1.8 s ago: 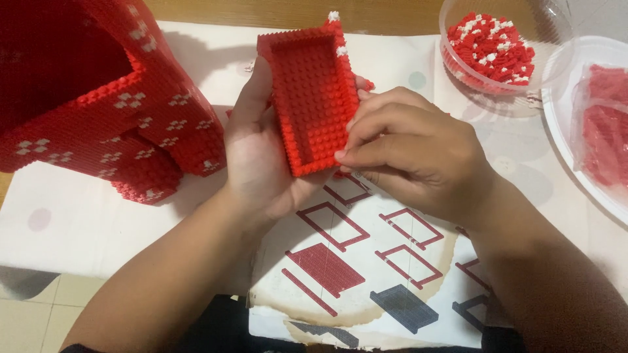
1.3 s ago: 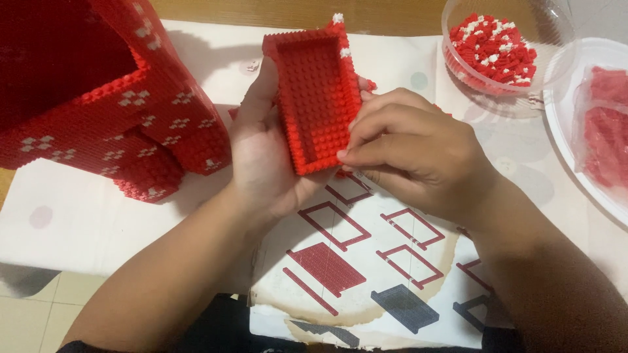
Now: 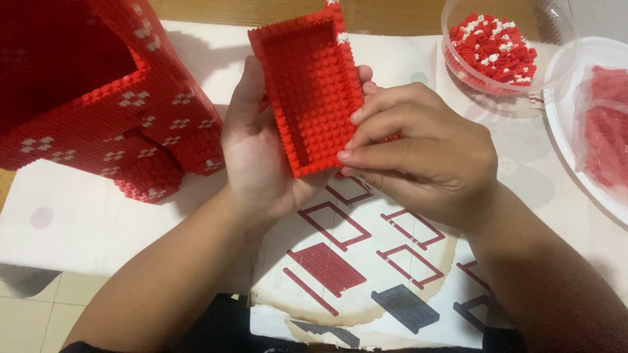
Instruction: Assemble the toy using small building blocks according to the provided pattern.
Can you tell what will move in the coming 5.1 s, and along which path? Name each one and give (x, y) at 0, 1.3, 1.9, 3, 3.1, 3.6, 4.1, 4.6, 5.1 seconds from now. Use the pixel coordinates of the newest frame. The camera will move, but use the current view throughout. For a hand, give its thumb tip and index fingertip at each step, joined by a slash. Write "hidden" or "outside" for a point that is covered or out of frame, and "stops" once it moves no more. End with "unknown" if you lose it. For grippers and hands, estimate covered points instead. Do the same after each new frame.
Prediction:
left hand: (255, 58)/(346, 60) (268, 63)/(352, 77) (260, 59)/(354, 67) (254, 61)/(348, 62) (253, 62)/(345, 62) (264, 62)/(345, 73) (272, 67)/(353, 76) (271, 60)/(357, 78) (258, 67)/(329, 61)

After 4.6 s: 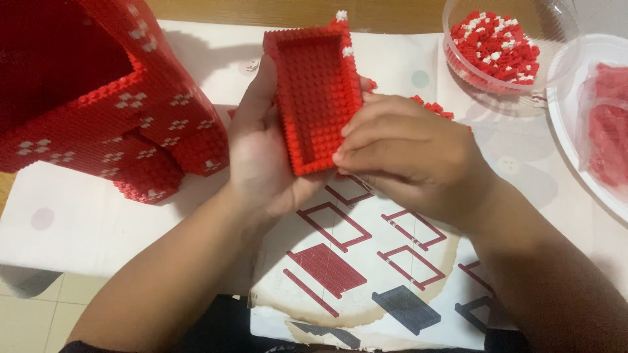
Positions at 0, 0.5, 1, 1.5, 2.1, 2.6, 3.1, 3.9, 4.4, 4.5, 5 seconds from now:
red building-block drawer with white accents: (315, 100) (306, 94) (303, 105) (306, 102) (311, 99) (283, 84) (271, 79) (255, 72) stops
left hand: (268, 59)/(355, 76) (255, 66)/(326, 60) (252, 94)/(352, 77) (248, 76)/(364, 85) (246, 63)/(345, 61) (212, 49)/(310, 39) (196, 51)/(291, 23) (177, 36)/(265, 12) (176, 32)/(271, 14) stops
right hand: (345, 168)/(342, 164) (335, 171)/(340, 159) (331, 169)/(340, 179) (337, 169)/(341, 177) (403, 102)/(376, 152) (381, 108)/(358, 91) (361, 134)/(364, 128) (367, 138)/(347, 137) (382, 110)/(361, 99) (385, 106)/(364, 87) (325, 142)/(334, 158)

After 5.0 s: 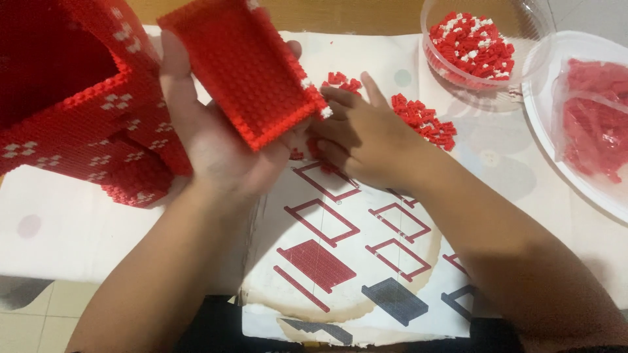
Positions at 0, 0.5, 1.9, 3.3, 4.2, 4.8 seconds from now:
red building-block drawer with white accents: (243, 71) (249, 75) (269, 81) (363, 141) (336, 139) (334, 138)
left hand: (168, 40)/(259, 20) (175, 45)/(274, 34) (199, 47)/(291, 36) (241, 83)/(374, 71) (289, 77)/(362, 95) (295, 83)/(347, 101)
right hand: (316, 143)/(326, 158) (314, 133)/(328, 156) (317, 140)/(334, 140) (427, 50)/(434, 52) (325, 158)/(329, 143) (332, 152)/(332, 142)

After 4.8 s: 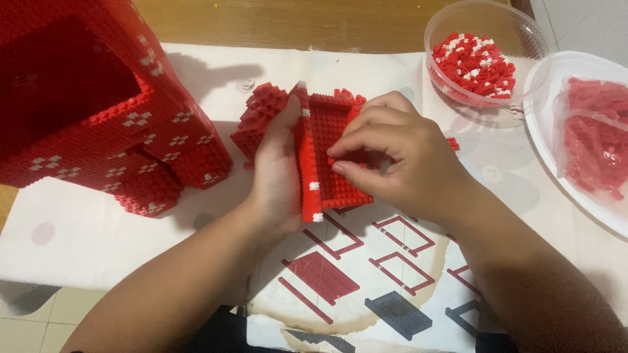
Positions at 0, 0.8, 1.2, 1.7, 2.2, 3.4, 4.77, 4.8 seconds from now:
red building-block drawer with white accents: (334, 152) (338, 158) (352, 178) (352, 184) (353, 186) stops
tiny red brick: (332, 161) (341, 141) (366, 136) (358, 136) stops
left hand: (298, 100)/(346, 117) (289, 101)/(351, 91) (321, 114)/(383, 112) (323, 119)/(385, 110) (320, 118)/(382, 114) (327, 124)/(389, 106) stops
right hand: (332, 165)/(332, 156) (336, 142)/(345, 133) (373, 136)/(375, 127) (363, 143)/(365, 128) (361, 140)/(364, 129) (357, 142)/(360, 131) stops

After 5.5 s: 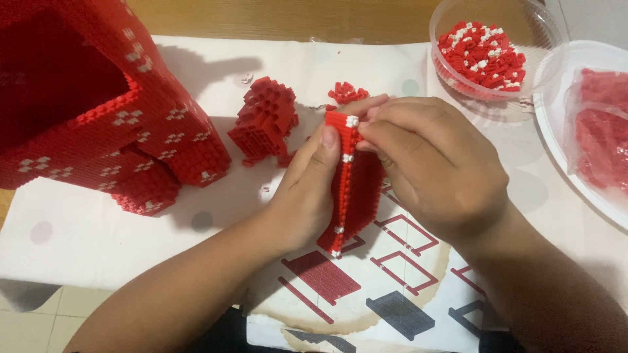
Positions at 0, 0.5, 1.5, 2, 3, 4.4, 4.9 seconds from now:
red building-block drawer with white accents: (353, 186) (351, 182) (366, 182) (365, 182) (370, 177) (374, 191) (380, 187)
left hand: (333, 129)/(384, 100) (318, 119)/(377, 120) (326, 116)/(357, 140) (340, 132)/(361, 120) (342, 164)/(356, 132) (360, 222)/(347, 173) (365, 205)/(364, 171)
right hand: (367, 130)/(367, 125) (351, 125)/(356, 114) (352, 138)/(367, 104) (354, 135)/(361, 121) (356, 158)/(380, 126) (374, 236)/(376, 167) (391, 243)/(384, 155)

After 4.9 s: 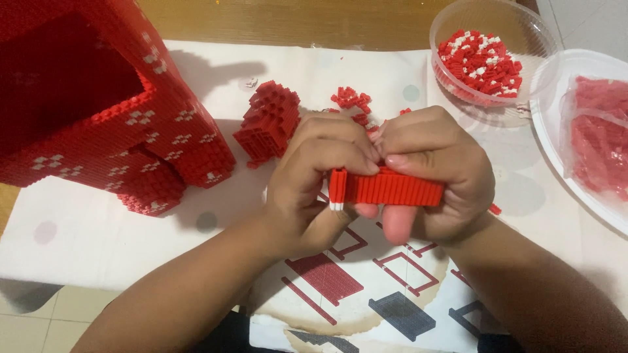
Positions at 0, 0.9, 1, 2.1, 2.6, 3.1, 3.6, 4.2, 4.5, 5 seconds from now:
red building-block drawer with white accents: (384, 185) (378, 175) (379, 173) (368, 210) (375, 205) (372, 206) (375, 211) (430, 185) (429, 171) (432, 182)
left hand: (369, 203)/(368, 170) (360, 201)/(366, 157) (362, 198)/(364, 154) (354, 130)/(395, 172) (364, 141)/(409, 202) (359, 135)/(396, 216) (374, 150)/(393, 220) (394, 223)/(417, 142) (387, 203)/(407, 142) (389, 220)/(412, 159)
right hand: (393, 241)/(387, 155) (394, 221)/(393, 158) (391, 213)/(391, 155) (429, 262)/(390, 166) (440, 205)/(413, 172) (416, 260)/(396, 183) (422, 219)/(406, 196) (560, 102)/(446, 153) (619, 99)/(472, 125) (609, 123)/(463, 147)

